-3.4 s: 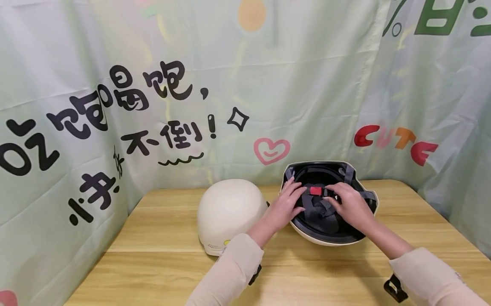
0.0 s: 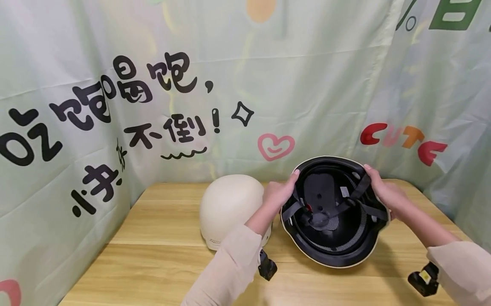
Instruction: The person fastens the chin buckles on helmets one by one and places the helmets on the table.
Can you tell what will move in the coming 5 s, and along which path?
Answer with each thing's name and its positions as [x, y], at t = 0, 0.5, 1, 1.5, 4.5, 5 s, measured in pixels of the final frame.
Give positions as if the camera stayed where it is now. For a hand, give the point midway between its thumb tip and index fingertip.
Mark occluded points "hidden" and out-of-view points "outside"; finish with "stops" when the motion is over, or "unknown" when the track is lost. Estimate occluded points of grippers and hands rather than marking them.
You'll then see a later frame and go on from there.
cream helmet with black lining: [335, 212] [333, 205] [333, 198] [334, 187] [332, 224] [333, 226]
left hand: [297, 180] [298, 184] [299, 173] [301, 174] [299, 236] [299, 238]
right hand: [380, 178] [377, 181] [386, 188] [388, 188] unknown

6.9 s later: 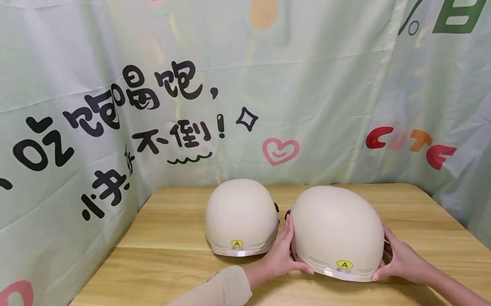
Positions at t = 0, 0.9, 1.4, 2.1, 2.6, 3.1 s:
cream helmet with black lining: [337, 234] [335, 234] [336, 234] [336, 227] [336, 220] [337, 219]
left hand: [306, 243] [306, 246] [310, 247] [315, 240] [317, 234] [319, 233]
right hand: [378, 247] [376, 247] [377, 237] [372, 228] [372, 220] [373, 219]

